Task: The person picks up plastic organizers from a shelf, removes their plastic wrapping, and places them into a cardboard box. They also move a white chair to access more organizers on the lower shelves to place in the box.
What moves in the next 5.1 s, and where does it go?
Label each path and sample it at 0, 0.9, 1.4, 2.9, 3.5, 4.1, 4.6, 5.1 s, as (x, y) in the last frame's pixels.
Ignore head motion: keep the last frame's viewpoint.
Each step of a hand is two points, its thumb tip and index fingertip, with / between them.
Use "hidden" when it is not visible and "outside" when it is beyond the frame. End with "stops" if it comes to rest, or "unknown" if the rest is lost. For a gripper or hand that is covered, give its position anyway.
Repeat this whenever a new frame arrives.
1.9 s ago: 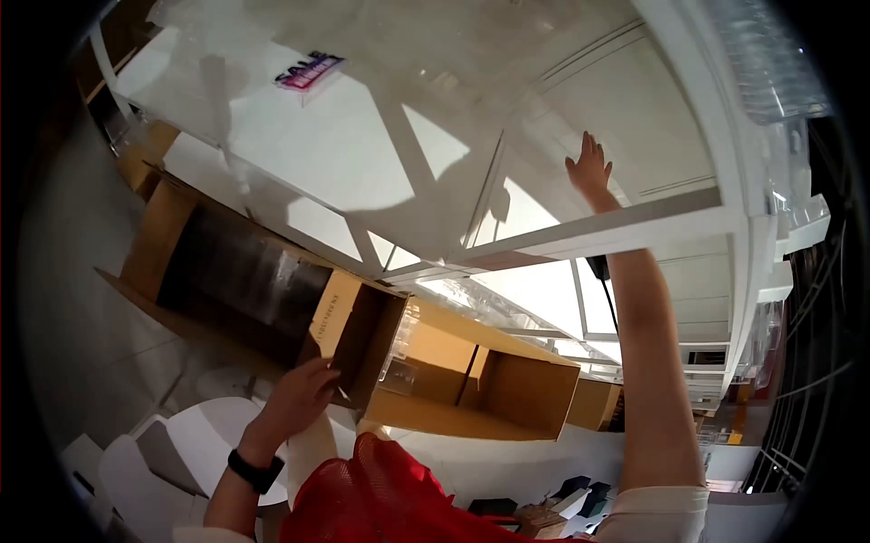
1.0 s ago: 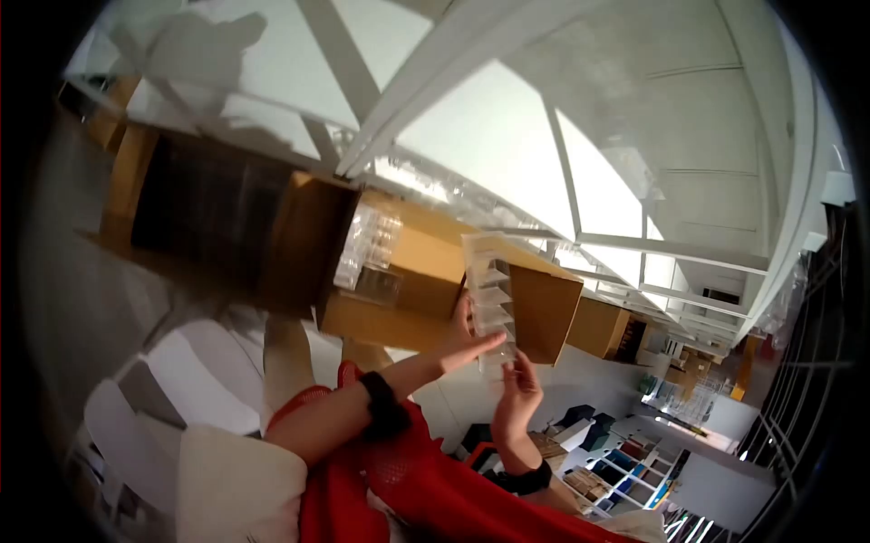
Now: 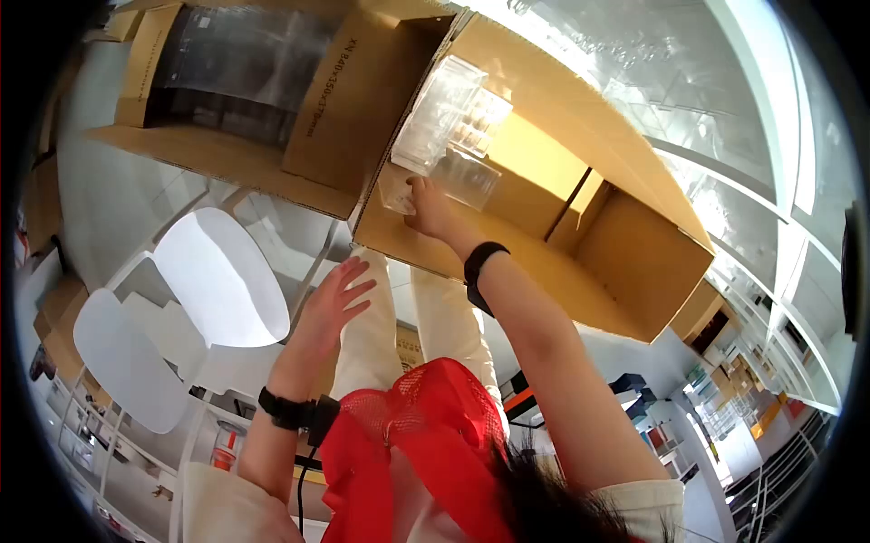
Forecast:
left hand: (339, 266)/(358, 258) (306, 273)/(322, 268) (321, 261)/(331, 254) (396, 272)/(419, 260) (404, 265)/(423, 250) (288, 508)/(291, 460) unknown
right hand: (408, 217)/(411, 186) (395, 190)/(399, 176) (423, 203)/(430, 204) (526, 315)/(521, 300) (526, 310)/(520, 296) (723, 391)/(727, 372) unknown

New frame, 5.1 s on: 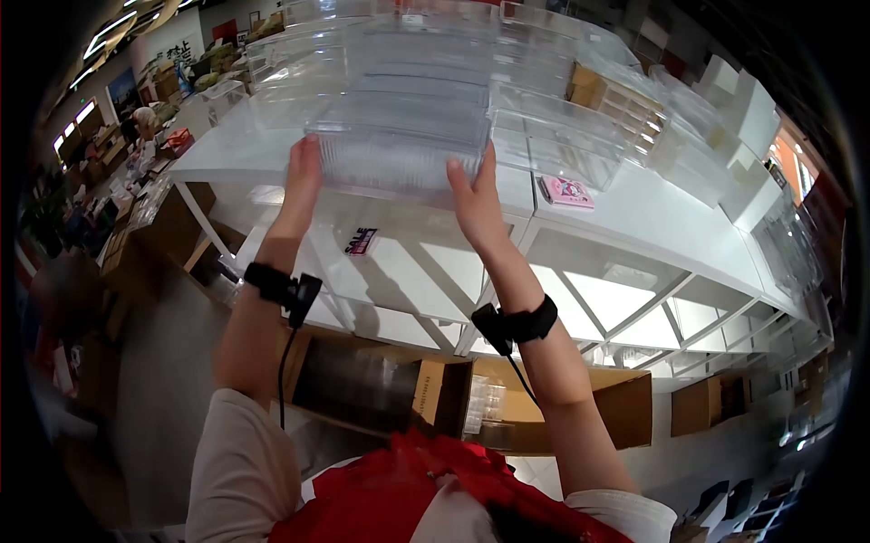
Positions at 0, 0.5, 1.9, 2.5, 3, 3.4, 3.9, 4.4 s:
clear ribbed plastic box: (394, 160) (420, 290) (502, 430) (492, 437) (497, 432) stops
left hand: (310, 139)/(311, 137) (357, 345)/(360, 298) (478, 438)/(479, 416) (476, 441)/(479, 418) (481, 439)/(478, 420) (521, 405)/(515, 381) (433, 229)/(438, 190) (401, 190)/(404, 150)
right hand: (453, 162)/(484, 139) (499, 316)/(516, 269) (511, 431)/(509, 421) (499, 432)/(498, 424) (517, 433)/(517, 422) (573, 406)/(567, 390) (581, 203)/(596, 157) (570, 122)/(581, 116)

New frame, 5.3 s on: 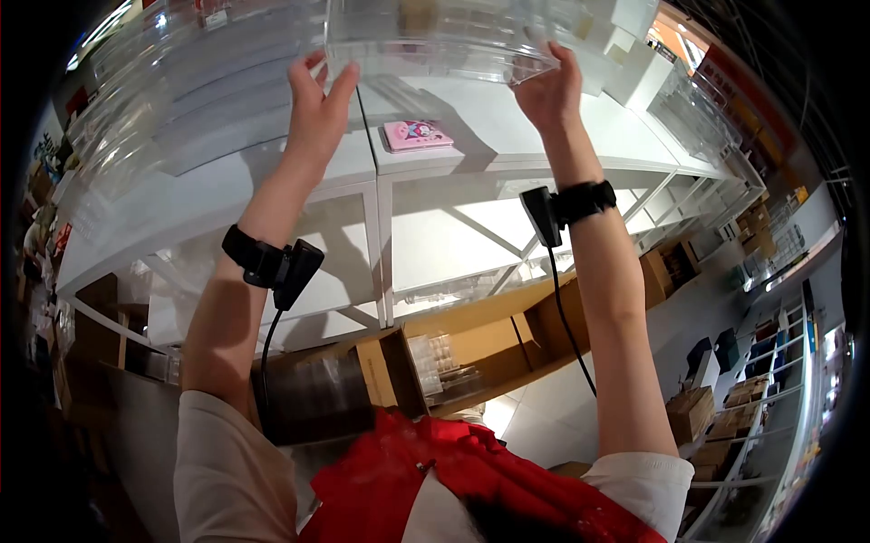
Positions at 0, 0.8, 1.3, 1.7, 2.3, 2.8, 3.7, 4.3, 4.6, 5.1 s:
clear plastic drawer organizer: (442, 38) (571, 195) (553, 344) (542, 365) (485, 339) (463, 357) (475, 340) stops
left hand: (353, 60)/(321, 53) (571, 134)/(504, 113) (543, 344)/(517, 322) (522, 367)/(506, 352) (468, 410)/(459, 403) (455, 417)/(451, 403) (451, 414)/(453, 410) (451, 413)/(453, 411) stops
right hand: (551, 43)/(530, 35) (689, 228)/(642, 208) (618, 312)/(596, 332) (595, 332)/(577, 353) (509, 338)/(513, 328) (480, 352)/(478, 342) (496, 336)/(494, 329) (484, 336)/(495, 330) (471, 353)/(476, 345) (463, 388)/(458, 378)

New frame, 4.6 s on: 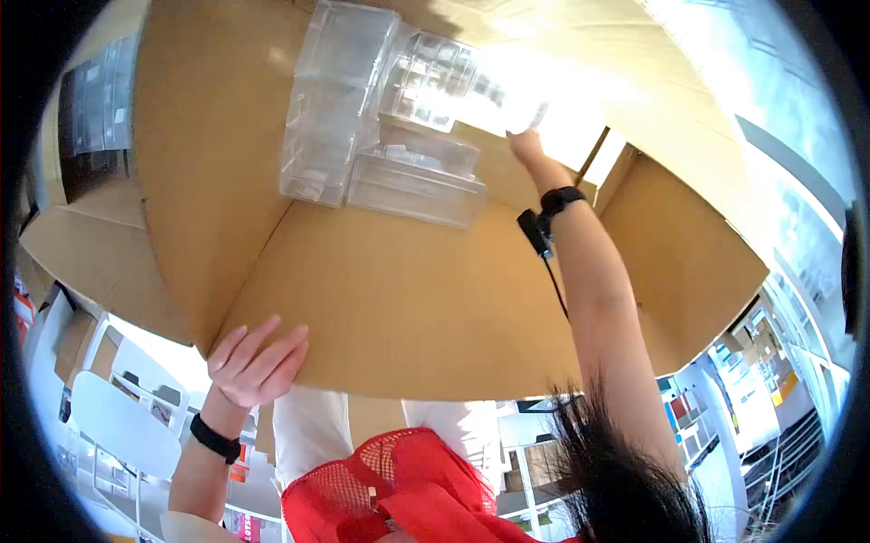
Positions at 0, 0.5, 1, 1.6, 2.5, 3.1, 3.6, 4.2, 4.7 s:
clear ribbed plastic box: (416, 187) (416, 187) (424, 195) (421, 103) (445, 64) (430, 57) (410, 83) stops
clear plastic drawer organizer: (500, 92) (510, 96) (510, 96) (510, 96) (510, 96) (510, 96) (508, 94) (519, 119) (519, 119)
left hand: (292, 350)/(297, 352) (294, 352)/(297, 359) (291, 355)/(297, 353) (292, 354)/(297, 355) (294, 354)/(298, 357) (295, 353)/(297, 358) (294, 356)/(297, 358) (298, 352)/(297, 359) (291, 412)/(281, 373)
right hand: (496, 129)/(518, 121) (414, 196)/(428, 157) (436, 196)/(447, 160) (420, 125)/(452, 114) (468, 88)/(462, 88) (456, 83)/(450, 98) (520, 113)/(527, 115) (438, 163)/(432, 136) (553, 317)/(535, 304)

